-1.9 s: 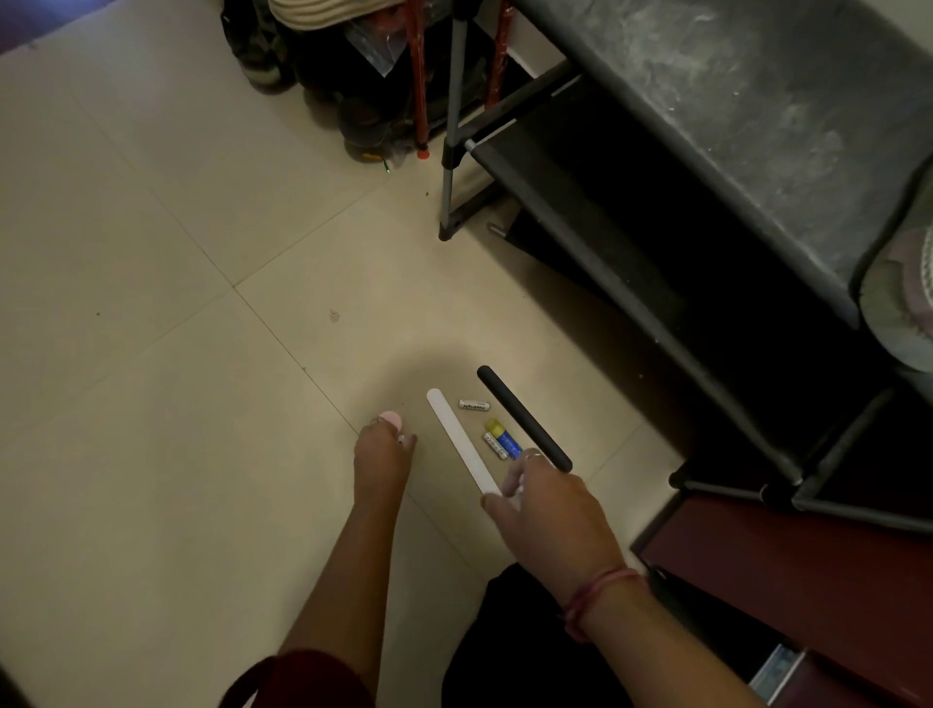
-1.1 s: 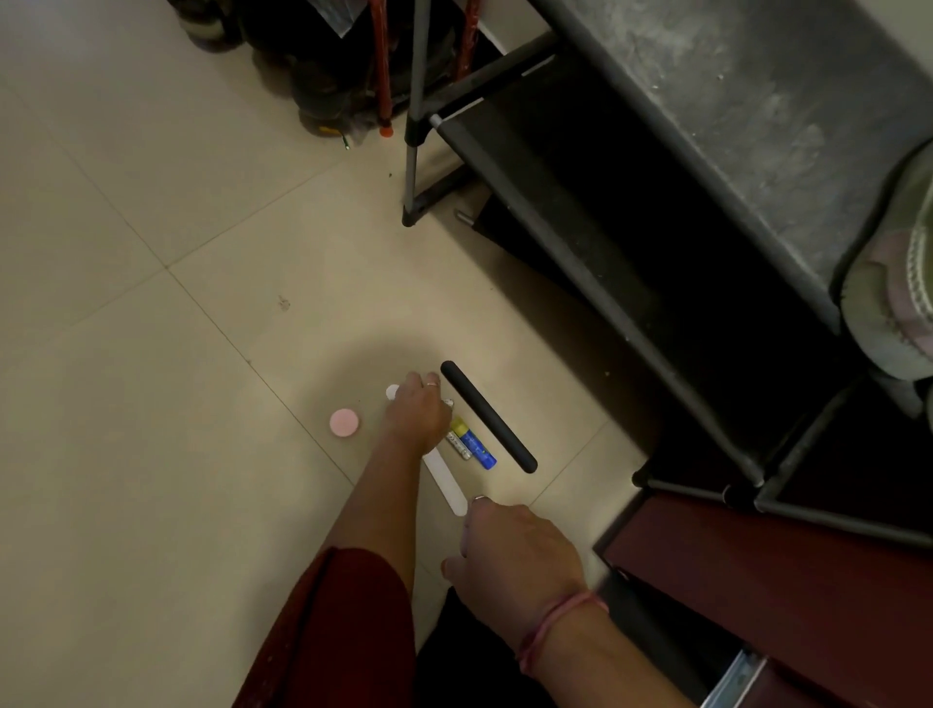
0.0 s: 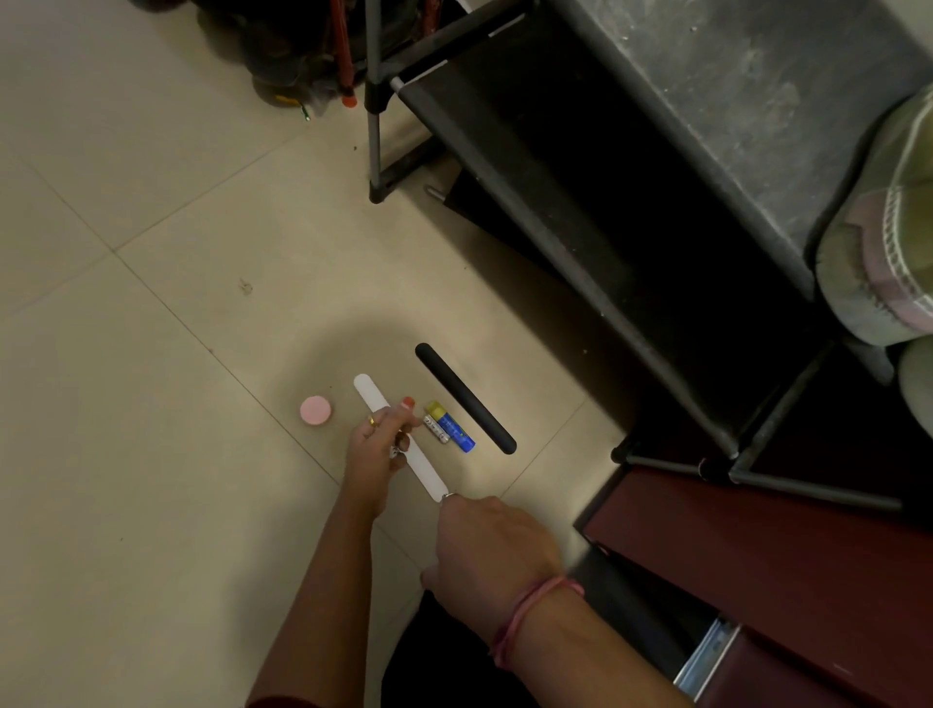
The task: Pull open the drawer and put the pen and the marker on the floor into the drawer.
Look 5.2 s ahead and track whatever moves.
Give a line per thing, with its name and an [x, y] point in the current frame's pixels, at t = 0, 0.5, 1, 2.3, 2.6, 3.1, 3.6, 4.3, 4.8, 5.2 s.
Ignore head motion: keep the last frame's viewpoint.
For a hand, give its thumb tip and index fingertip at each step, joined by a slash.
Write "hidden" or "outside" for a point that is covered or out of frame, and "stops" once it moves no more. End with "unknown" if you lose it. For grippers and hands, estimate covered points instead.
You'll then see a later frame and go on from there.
bunch of three white batteries: [434, 428] [442, 433] [397, 479] hidden outside outside outside outside outside outside
left hand: [412, 404]/[418, 423] [449, 440]/[427, 415] [427, 467]/[413, 467] unknown

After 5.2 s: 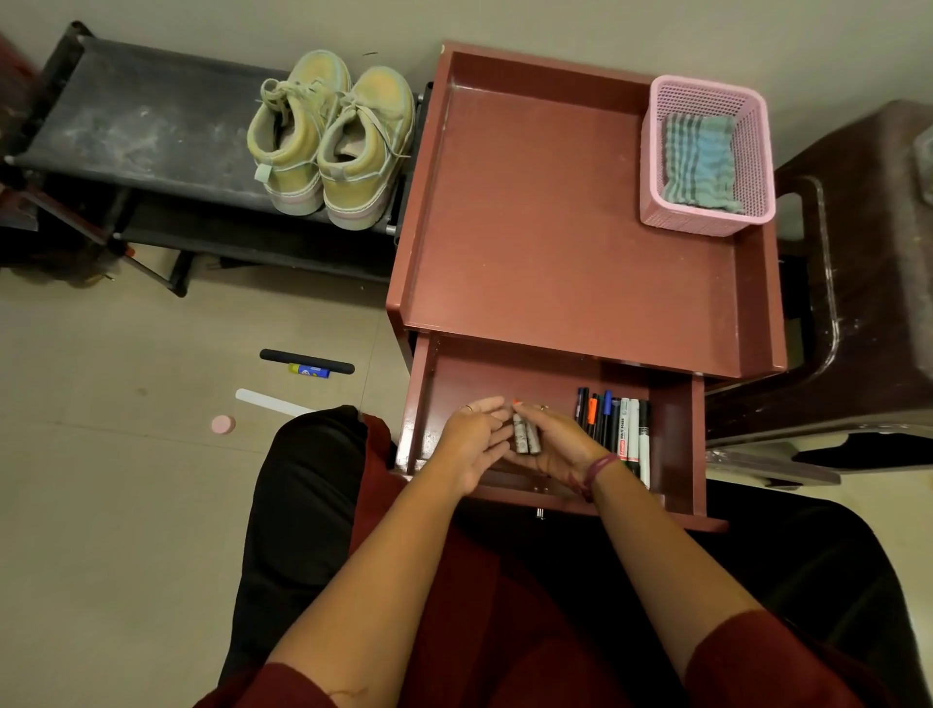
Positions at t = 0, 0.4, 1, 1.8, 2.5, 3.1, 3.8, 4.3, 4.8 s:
bunch of three white batteries: [525, 435] [539, 447] [529, 453] [537, 459] [537, 459] [537, 459] [537, 459] [537, 459] hidden
left hand: [501, 426]/[509, 405] [491, 416]/[500, 397] [494, 408]/[499, 396] [499, 406]/[500, 394] [496, 401]/[498, 390] [499, 401]/[499, 389] [490, 404]/[495, 390] [444, 390]/[443, 372] [120, 370]/[125, 349]
right hand: [510, 406]/[500, 413] [527, 440]/[520, 430] [530, 442]/[534, 436] [551, 451]/[547, 439] [504, 462]/[507, 449] [543, 440]/[523, 441] [549, 425]/[522, 423] [550, 423]/[525, 423] [260, 356]/[240, 363]

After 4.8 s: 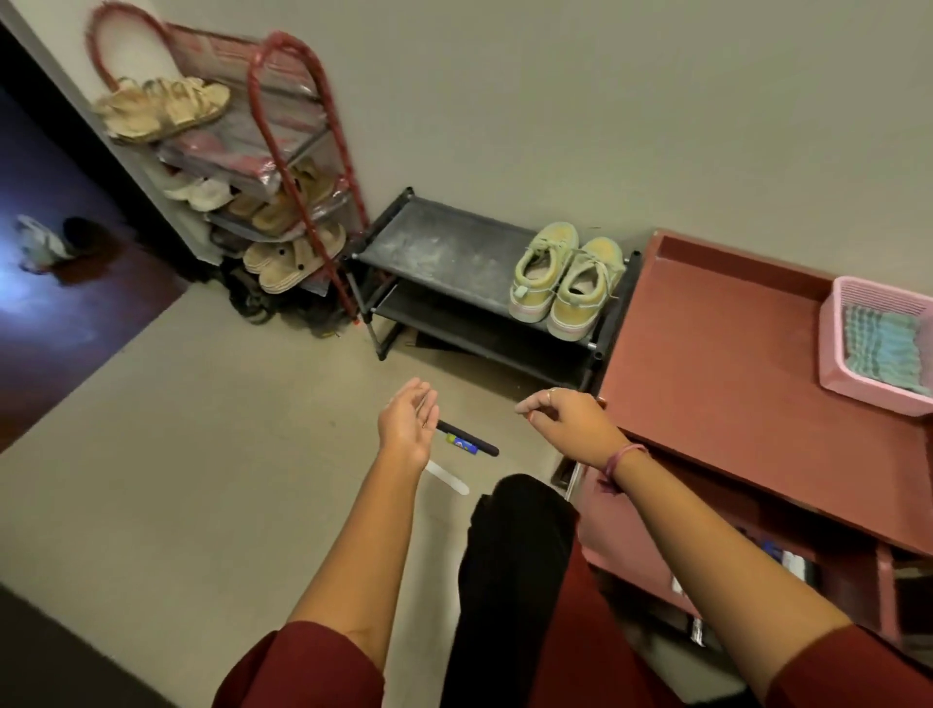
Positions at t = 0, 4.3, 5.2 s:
small round pink container: hidden [481, 399] [735, 539]
blue and yellow glue stick: [462, 444] [447, 419] [651, 475]
left hand: [420, 395]/[420, 384] [451, 421]/[446, 418] [662, 476]/[643, 467]
right hand: [526, 409]/[507, 410] [473, 394]/[472, 388] [745, 541]/[739, 527]

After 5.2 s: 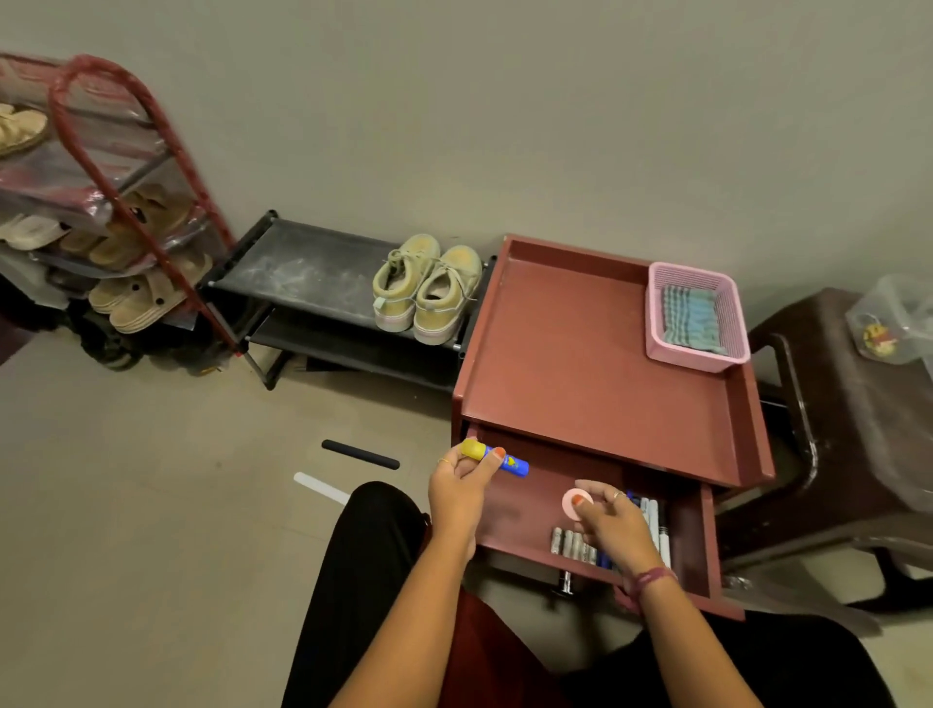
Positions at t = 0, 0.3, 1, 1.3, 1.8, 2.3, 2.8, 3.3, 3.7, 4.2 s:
small round pink container: [576, 504] [601, 523] [558, 525] [529, 553] [539, 560] stops
blue and yellow glue stick: [496, 458] [502, 478] [493, 520] [494, 527] [500, 527] [554, 495] [563, 531] [569, 542] stops
left hand: [501, 457]/[487, 452] [502, 469]/[497, 473] [487, 510]/[490, 514] [493, 517]/[493, 522] [503, 512]/[493, 512] [512, 492]/[507, 492] [485, 493]/[483, 485] [484, 492]/[481, 483] [482, 492]/[482, 483] [397, 426]/[394, 416]
right hand: [581, 502]/[576, 491] [605, 524]/[605, 516] [554, 531]/[559, 519] [532, 552]/[534, 544] [535, 518]/[542, 528] [559, 507]/[552, 497] [572, 535]/[567, 531] [588, 544]/[577, 541] [611, 551]/[594, 538] [571, 495]/[556, 481]

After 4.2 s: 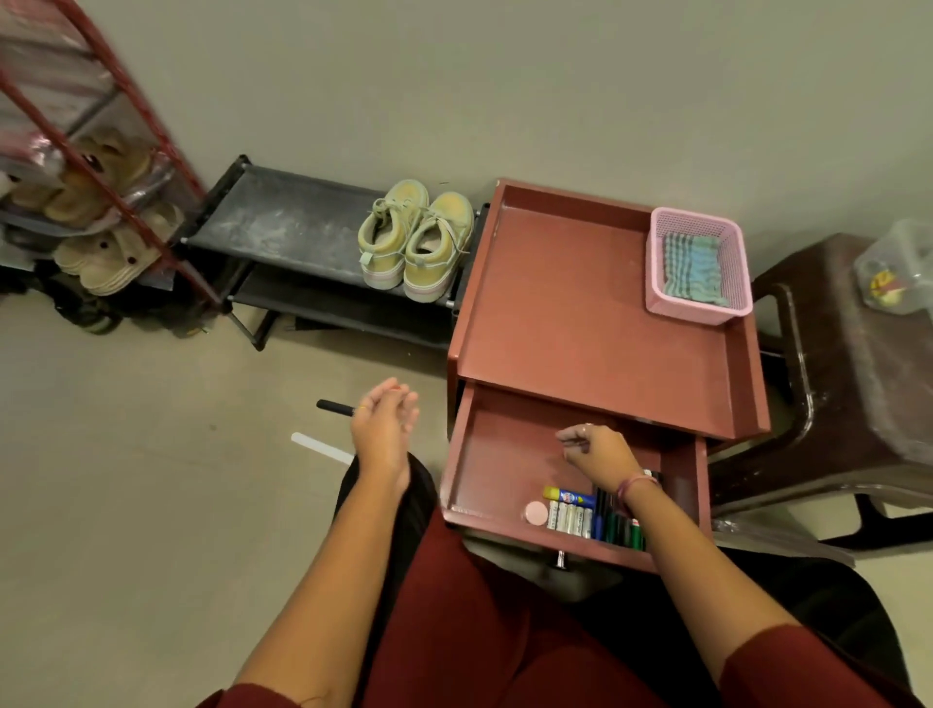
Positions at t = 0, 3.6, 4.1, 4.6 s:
white nail file: [325, 448] hidden hidden [329, 372]
black nail file: [344, 410] hidden hidden [313, 408]

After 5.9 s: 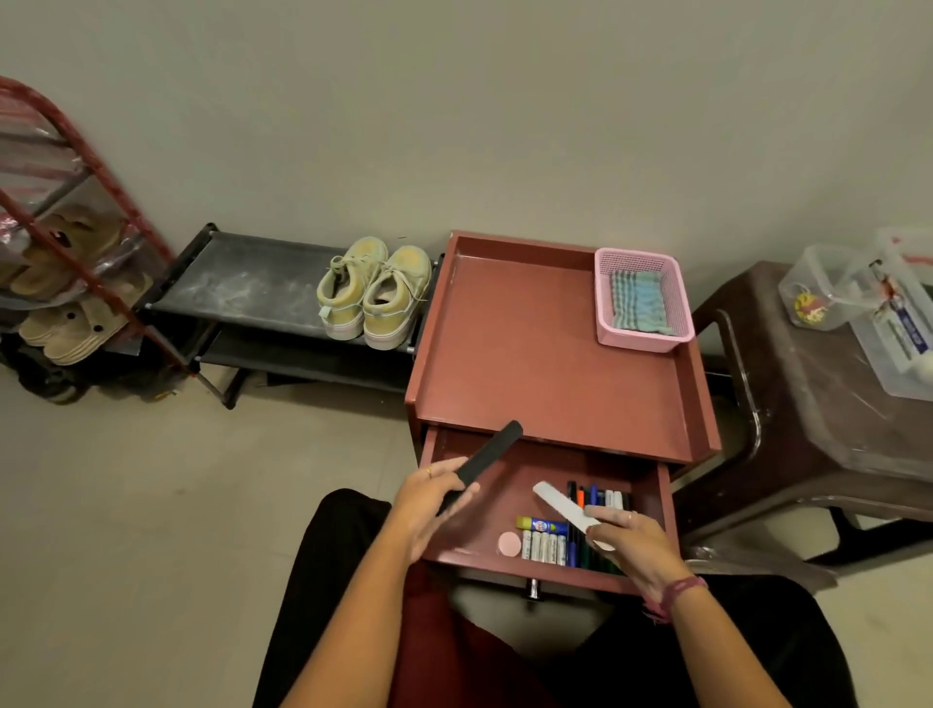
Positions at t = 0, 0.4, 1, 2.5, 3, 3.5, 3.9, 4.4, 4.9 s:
white nail file: [573, 514] [512, 494] [503, 500] stops
black nail file: [475, 466] [471, 448] [453, 461] [502, 483] [499, 486] [503, 483] [503, 483] [503, 483] hidden
reddish-brown drawer: [547, 511] [547, 511] [547, 511] [547, 511] [547, 511] [547, 511] [547, 511] [538, 503] [541, 466]
left hand: [462, 487]/[473, 466] [452, 465]/[448, 459] [439, 465]/[433, 463] [412, 447]/[413, 441] [415, 448]/[415, 444] [410, 450]/[409, 445] [484, 511]/[492, 547] [492, 506]/[480, 541] [470, 463]/[477, 479]
right hand: [591, 536]/[583, 516] [542, 493]/[550, 484] [547, 499]/[550, 503] [549, 488]/[556, 496] [545, 489]/[554, 505] [568, 487]/[568, 499] [626, 533]/[617, 551] [629, 543]/[610, 577] [628, 487]/[603, 502]

